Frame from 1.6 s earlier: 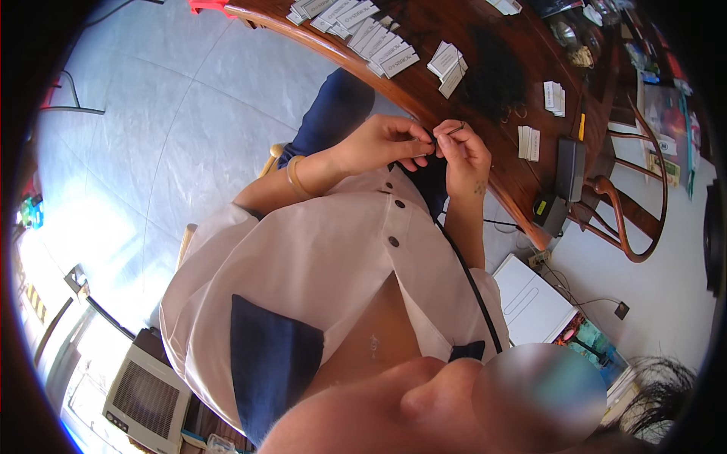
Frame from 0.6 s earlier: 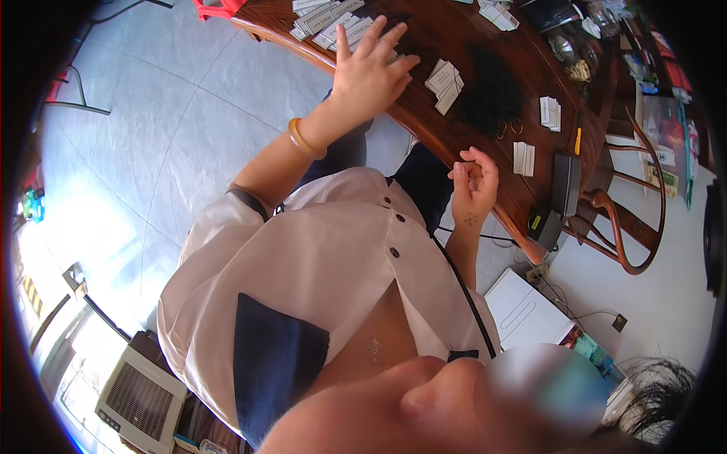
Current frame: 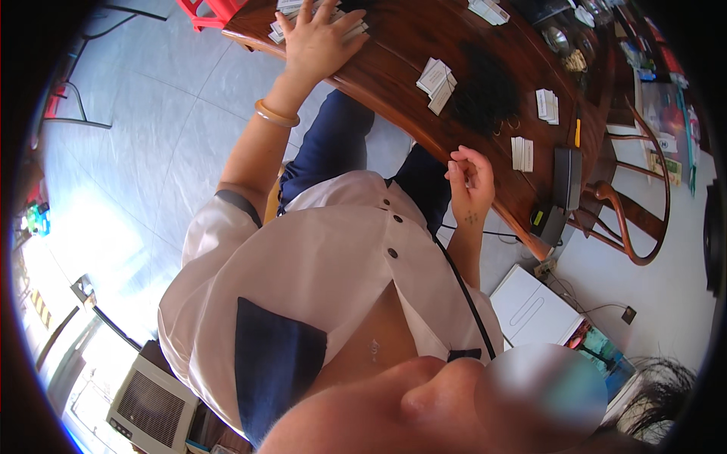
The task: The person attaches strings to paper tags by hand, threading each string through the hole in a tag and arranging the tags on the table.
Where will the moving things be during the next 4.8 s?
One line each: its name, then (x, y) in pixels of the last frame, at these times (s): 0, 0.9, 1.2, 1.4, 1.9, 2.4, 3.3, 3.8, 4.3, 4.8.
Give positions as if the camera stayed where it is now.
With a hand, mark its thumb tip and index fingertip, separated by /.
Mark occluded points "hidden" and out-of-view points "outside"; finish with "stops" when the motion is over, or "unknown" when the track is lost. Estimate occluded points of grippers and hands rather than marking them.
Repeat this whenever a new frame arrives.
beige paper tag: hidden hidden hidden (439, 95) (445, 85) (431, 119) (413, 144) (414, 149) (412, 146) hidden
white paper tag: hidden hidden hidden hidden hidden hidden hidden (535, 154) (523, 158) (513, 168)
left hand: (363, 34)/(359, 10) (344, 23)/outside (353, 45)/(355, 24) (359, 88)/(365, 76) (383, 133)/(389, 127) (405, 127)/(420, 132) (413, 136)/(421, 140) stops
right hand: (452, 164)/(462, 148) (438, 148)/(444, 142) (432, 116)/(445, 103) (431, 111)/(444, 98) (452, 103)/(454, 102) (442, 137)/(439, 140) (504, 173)/(514, 173) (534, 153)/(532, 159) (518, 162)/(517, 161) (504, 175)/(509, 181)

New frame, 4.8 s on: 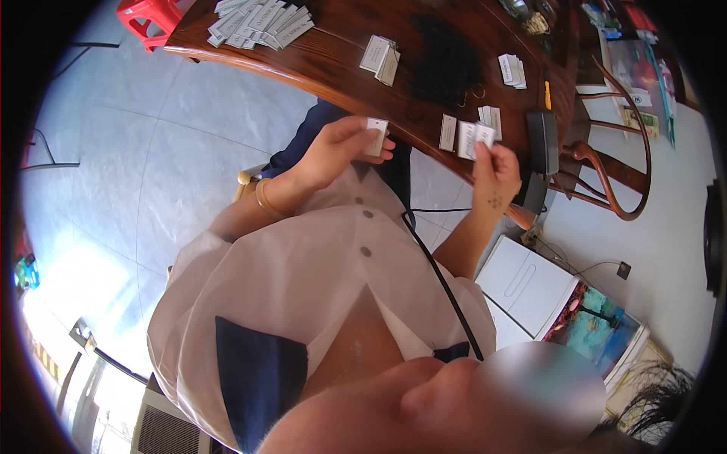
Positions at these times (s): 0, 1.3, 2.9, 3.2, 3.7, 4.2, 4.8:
beige paper tag: hidden (386, 140) (396, 137) (378, 126) (358, 110) (355, 102) (352, 107)
white paper tag: (484, 138) (392, 141) (396, 137) hidden hidden hidden hidden
white paper tag: (467, 140) (479, 158) stops
black string: hidden hidden hidden hidden hidden (403, 112) (410, 135)
right hand: (475, 147)/(481, 152) (386, 161)/(400, 119) (387, 159)/(404, 122) (384, 148)/(400, 112) (416, 77)/(422, 75) (408, 115)/(413, 110) (415, 138)/(420, 132)

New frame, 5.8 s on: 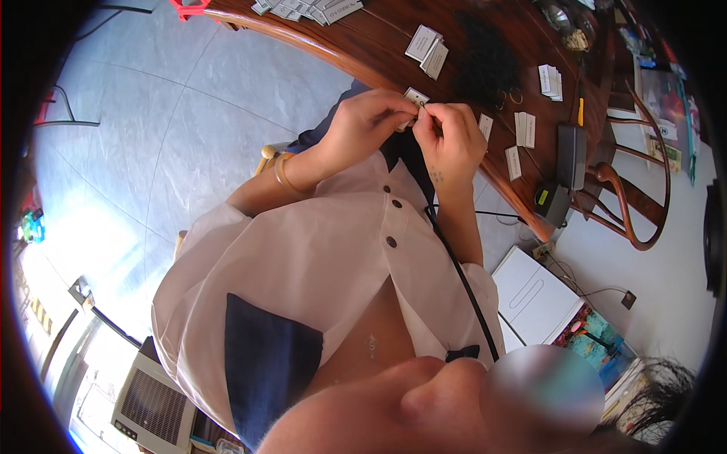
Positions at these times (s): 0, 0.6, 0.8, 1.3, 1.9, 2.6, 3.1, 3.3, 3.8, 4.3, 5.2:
beige paper tag: (413, 103) (411, 112) (418, 109) (410, 105) (405, 124) (407, 117) (411, 118) (409, 120) (400, 129) (403, 132) (406, 126)
black string: (421, 106) (419, 114) (421, 110) (410, 113) (417, 130) (413, 115) (431, 109) (429, 110) (421, 126) (413, 127) (435, 126)
left hand: (407, 119)/(409, 109) (406, 121)/(407, 101) (408, 117)/(412, 103) (392, 106)/(399, 101) (403, 129)/(407, 117) (400, 125)/(405, 106) (407, 122)/(414, 108) (410, 124)/(418, 114) (403, 125)/(408, 126) (406, 128)/(407, 129) (404, 128)/(411, 122)
right hand: (426, 112)/(430, 112) (424, 116)/(427, 114) (423, 115)/(427, 113) (413, 121)/(419, 116) (427, 117)/(422, 114) (420, 117)/(428, 110) (425, 114)/(434, 110) (422, 117)/(433, 111) (424, 130)/(429, 114) (418, 129)/(422, 119) (429, 120)/(418, 117)

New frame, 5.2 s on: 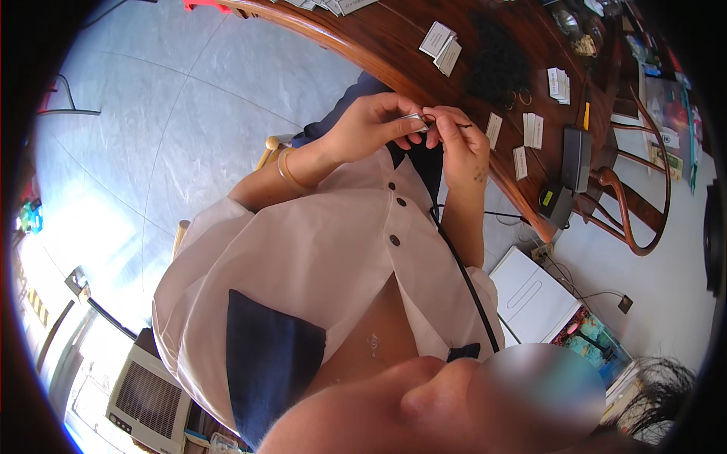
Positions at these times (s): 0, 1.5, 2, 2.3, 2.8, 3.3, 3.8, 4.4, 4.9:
beige paper tag: (416, 121) hidden hidden hidden hidden (415, 131) (409, 133) (407, 136) (405, 139)
black string: (445, 123) (443, 136) (443, 130) (415, 129) (420, 148) (420, 120) (442, 115) (439, 117) (428, 121)
left hand: (415, 123)/(421, 118) (420, 142)/(433, 121) (414, 131)/(425, 128) (412, 120)/(418, 118) (416, 145)/(423, 146) (409, 114)/(417, 120) (414, 119)/(426, 118) (417, 121)/(425, 123) (415, 123)/(424, 128)
right hand: (440, 116)/(429, 113) (427, 132)/(428, 127) (453, 136)/(457, 131) (411, 144)/(414, 134) (423, 148)/(434, 135) (424, 125)/(427, 119) (456, 112)/(459, 106) (449, 123)/(453, 107) (423, 124)/(425, 117)

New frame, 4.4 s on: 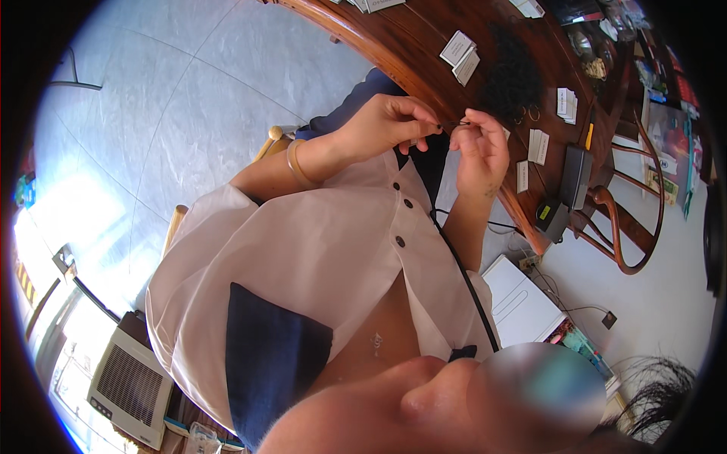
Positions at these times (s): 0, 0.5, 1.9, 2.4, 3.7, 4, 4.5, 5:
beige paper tag: (503, 141) (503, 141) (503, 141) (511, 161) (451, 147) (456, 150) (447, 156) (438, 157)
white paper tag: hidden hidden hidden hidden (501, 146) (470, 150) (442, 155) (432, 156)
left hand: (430, 126)/(437, 129) (428, 128)/(436, 134) (414, 65)/(423, 56) (450, 151)/(456, 156) (443, 139)/(452, 134) (448, 141)/(458, 137) (439, 142)/(454, 147) (432, 142)/(451, 148)
right hand: (461, 131)/(467, 117) (435, 130)/(439, 123) (470, 163)/(503, 151) (501, 169)/(507, 171) (504, 159)/(506, 161) (469, 164)/(475, 165) (430, 172)/(465, 139) (424, 175)/(448, 134)

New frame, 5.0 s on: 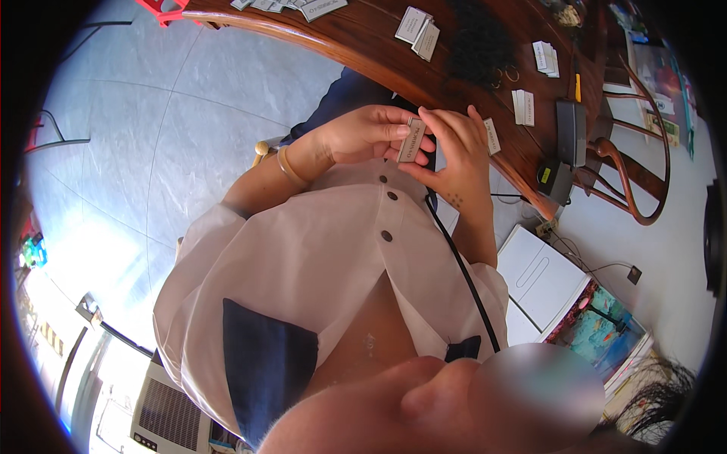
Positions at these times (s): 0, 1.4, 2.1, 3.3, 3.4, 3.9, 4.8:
beige paper tag: (411, 141) (402, 98) (399, 88) (405, 95) (405, 96) (406, 91) (395, 101)
black string: hidden hidden (398, 96) (412, 97) (412, 97) (406, 98) (416, 103)
left hand: (407, 126)/(431, 128) (396, 112)/(405, 101) (395, 102)/(398, 98) (399, 106)/(394, 84) (399, 107)/(396, 88) (381, 100)/(396, 88) (388, 104)/(392, 88)
right hand: (408, 161)/(422, 114) (508, 98)/(513, 91) (455, 123)/(458, 110) (415, 101)/(423, 101) (415, 101)/(423, 101) (408, 106)/(415, 103) (433, 96)/(433, 91)

